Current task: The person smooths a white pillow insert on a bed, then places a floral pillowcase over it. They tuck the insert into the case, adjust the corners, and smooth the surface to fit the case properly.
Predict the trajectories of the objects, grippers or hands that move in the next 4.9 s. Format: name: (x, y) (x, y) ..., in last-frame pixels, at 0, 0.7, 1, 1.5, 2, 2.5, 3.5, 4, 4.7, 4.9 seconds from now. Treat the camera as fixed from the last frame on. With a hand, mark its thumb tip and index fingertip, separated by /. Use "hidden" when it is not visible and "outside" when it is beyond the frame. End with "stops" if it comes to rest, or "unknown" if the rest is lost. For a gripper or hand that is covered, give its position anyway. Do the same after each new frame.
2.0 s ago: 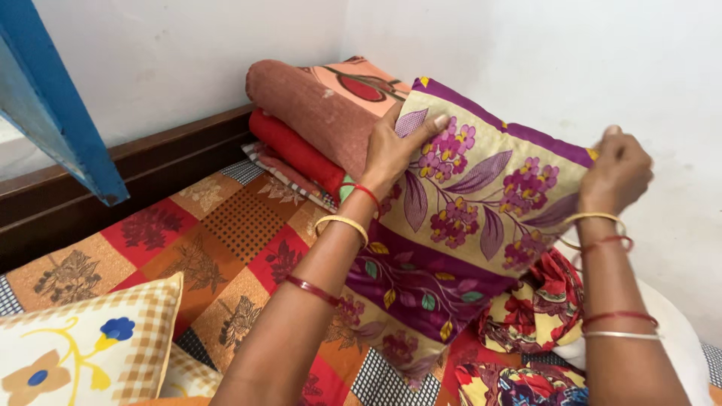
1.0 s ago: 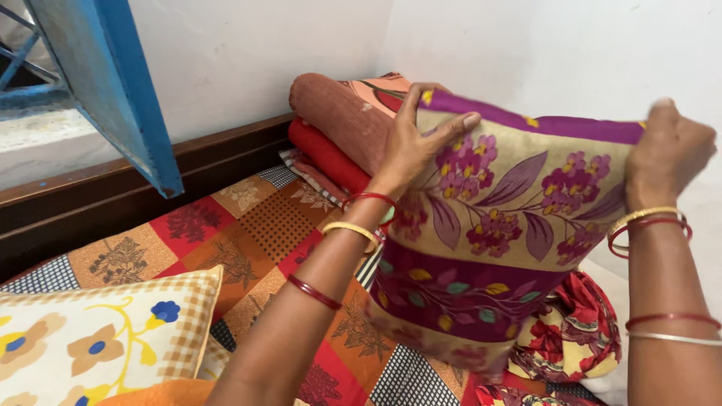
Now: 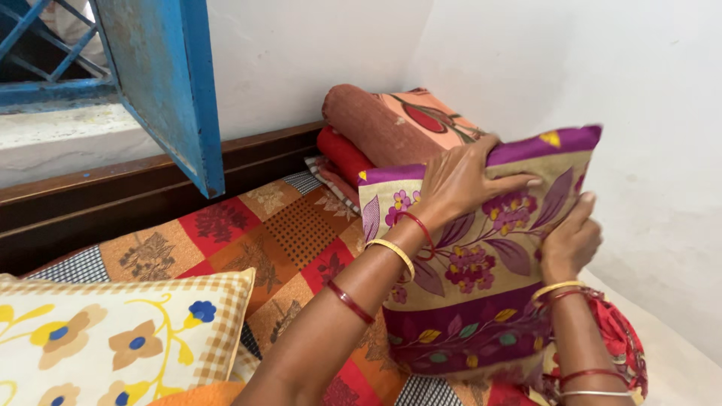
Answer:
purple and beige floral pillow: (474, 265) (488, 281) (479, 278) (504, 261) (502, 260) (516, 265) (548, 228) (466, 277) (414, 324) (422, 327)
left hand: (533, 187)/(495, 158) (501, 184)/(469, 165) (471, 180)/(445, 160) (509, 250)/(487, 209) (511, 249)/(498, 222) (514, 201)/(502, 178) (486, 202)/(469, 151) (435, 212)/(427, 212) (345, 253)/(329, 252) (395, 283)/(389, 258)
right hand: (590, 195)/(555, 214) (562, 235)/(545, 262) (585, 271)/(575, 309) (501, 186)/(524, 195) (656, 126)/(624, 149) (518, 132)/(521, 162) (611, 93)/(611, 139) (486, 214)/(494, 204) (417, 287)/(428, 268) (419, 296)/(430, 274)

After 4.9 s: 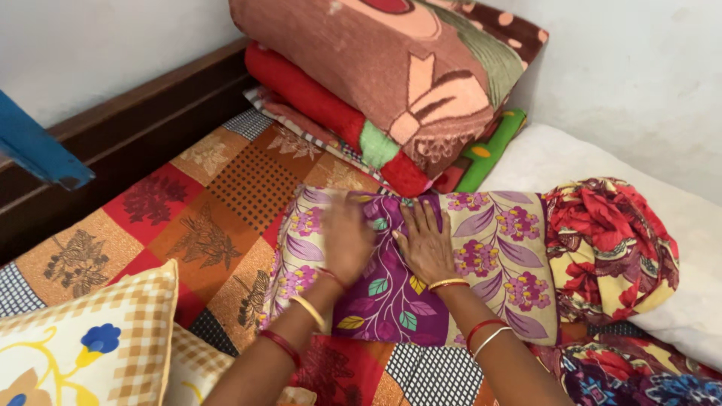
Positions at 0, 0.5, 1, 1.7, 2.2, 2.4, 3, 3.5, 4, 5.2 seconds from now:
purple and beige floral pillow: (404, 271) (402, 265) (397, 264) (394, 258) (404, 264) (411, 268) (464, 254) (440, 271) (442, 263) (438, 259)
red and yellow rose pillowcase: (609, 250) (609, 250) (609, 250) (609, 250) (609, 250) (609, 250) (618, 238) (622, 233) (619, 233) (594, 200)
left hand: (364, 228)/(352, 200) (379, 232)/(367, 203) (374, 234)/(355, 202) (408, 289)/(403, 243) (313, 206)/(277, 203) (309, 209)/(278, 218) (518, 204)/(494, 138) (522, 216)/(467, 203) (518, 198)/(463, 205) (551, 205)/(565, 134)
right hand: (397, 235)/(405, 207) (436, 230)/(450, 198) (454, 233)/(470, 209) (432, 276)/(439, 248) (494, 217)/(541, 210) (501, 201)/(536, 201) (587, 146)/(567, 126) (569, 215)/(607, 201) (589, 196)/(609, 194) (552, 181)/(568, 167)

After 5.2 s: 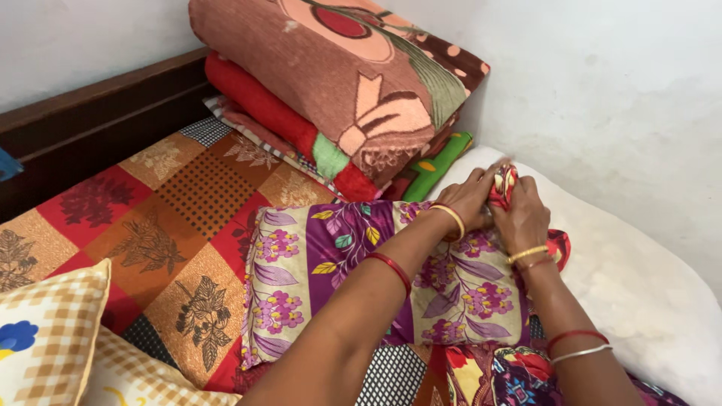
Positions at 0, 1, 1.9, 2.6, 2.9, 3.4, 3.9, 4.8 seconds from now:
purple and beige floral pillow: (389, 271) (395, 274) (373, 270) (458, 250) (449, 252) (440, 278) (450, 264) (431, 303)
red and yellow rose pillowcase: (530, 220) (497, 236) (471, 219) (511, 151) (502, 155) (483, 182) (493, 161) (479, 192)
left hand: (491, 222)/(501, 159) (445, 182)/(445, 159) (417, 153)/(412, 140) (395, 134)/(389, 116) (391, 154)/(396, 125) (385, 204)/(396, 190) (411, 176)/(414, 181) (407, 205)/(404, 196)
right hand: (493, 201)/(508, 190) (527, 296)/(539, 296) (496, 278)/(488, 273) (607, 182)/(598, 188) (571, 190)/(593, 197) (524, 238)/(532, 231) (574, 197)/(551, 192) (523, 248)/(527, 256)

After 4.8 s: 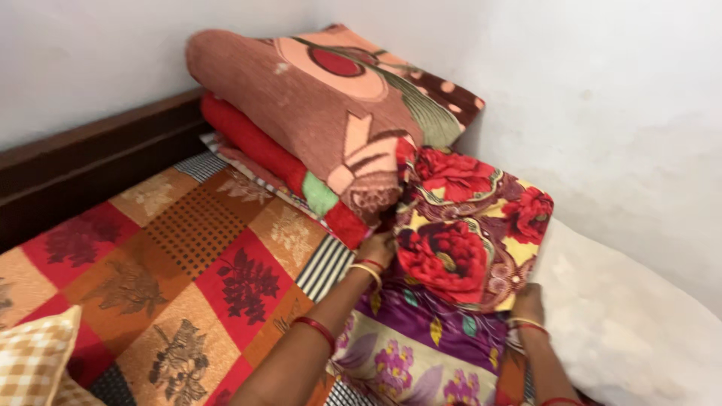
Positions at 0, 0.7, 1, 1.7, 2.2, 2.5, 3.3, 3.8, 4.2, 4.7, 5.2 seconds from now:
purple and beige floral pillow: (423, 344) (396, 366) (403, 367) (425, 345) (402, 365) (392, 364) (410, 371) (415, 393) (425, 389) (592, 166) (611, 80)
red and yellow rose pillowcase: (472, 226) (467, 252) (463, 254) (476, 238) (476, 248) (462, 247) (477, 240) (456, 259) (461, 252) (524, 250) (515, 247)
left hand: (397, 240)/(394, 230) (377, 267)/(390, 246) (374, 295)/(380, 260) (407, 252)/(403, 211) (385, 266)/(400, 250) (374, 282)/(379, 263) (433, 274)/(445, 237) (364, 320)/(373, 310) (380, 325)/(372, 318) (430, 134)/(426, 156) (421, 30)/(421, 34)
right hand: (519, 285)/(523, 292) (498, 345)/(505, 347) (492, 337)/(489, 337) (517, 308)/(522, 306) (430, 277)/(427, 250) (419, 322)/(416, 317) (452, 315)/(442, 301) (495, 357)/(496, 327) (508, 334)/(507, 330) (678, 218)/(668, 206) outside

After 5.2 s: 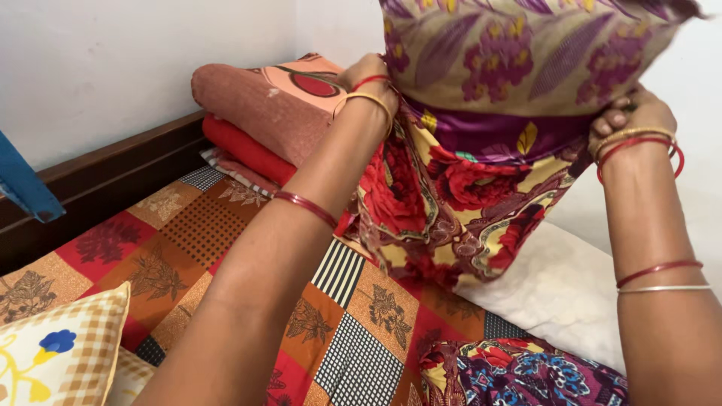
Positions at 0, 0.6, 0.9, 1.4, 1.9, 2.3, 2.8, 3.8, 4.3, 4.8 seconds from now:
purple and beige floral pillow: (513, 79) (446, 98) (458, 122) (426, 133) (416, 134) (423, 109) hidden hidden hidden hidden
red and yellow rose pillowcase: (463, 209) (451, 194) (441, 201) (424, 218) (419, 219) (427, 207) (389, 227) (349, 307) (354, 311) (357, 316)
left hand: (378, 50)/(379, 53) (366, 64)/(369, 65) (362, 68)/(352, 60) (386, 88)/(367, 83) (293, 42)/(315, 70) (316, 95)/(317, 110) (347, 150)/(397, 160) (352, 280)/(348, 255) (347, 267)/(341, 247) (299, 255)/(268, 252)
right hand: (635, 96)/(632, 83) (646, 62)/(632, 59) (619, 51)/(600, 52) (555, 62)/(538, 63) (516, 156)/(530, 138) (499, 144)/(522, 127) (373, 219)/(358, 196) (375, 282)/(381, 260) (379, 275)/(388, 255) (444, 275)/(478, 279)

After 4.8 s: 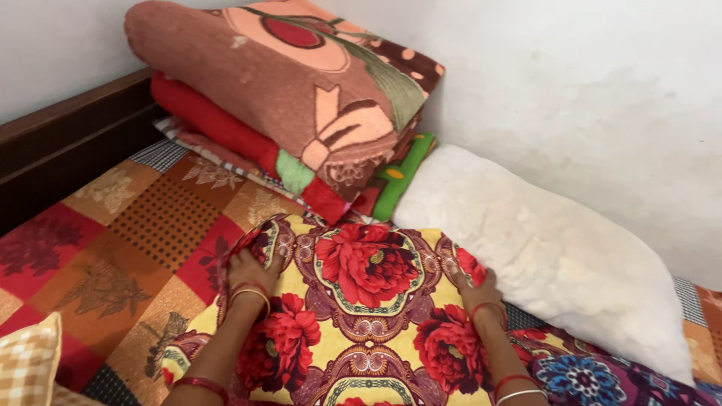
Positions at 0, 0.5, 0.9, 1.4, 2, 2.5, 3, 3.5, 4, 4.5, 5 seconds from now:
red and yellow rose pillowcase: (355, 321) (388, 309) (475, 283) (555, 255) (551, 259) (567, 263) (642, 255) outside outside outside outside
left hand: (283, 253)/(244, 250) (323, 225)/(303, 241) (413, 191)/(397, 208) (506, 173)/(486, 187) (497, 196)/(449, 171) (518, 248)/(491, 191) (580, 221)/(573, 180) (675, 235)/(660, 193) outside outside/(719, 272) outside/(706, 282)
right hand: (454, 271)/(489, 271) (485, 257)/(516, 261) (586, 237)/(630, 238) (667, 233)/(712, 242) (635, 249)/(702, 243) (638, 279)/(692, 242) outside outside outside outside outside

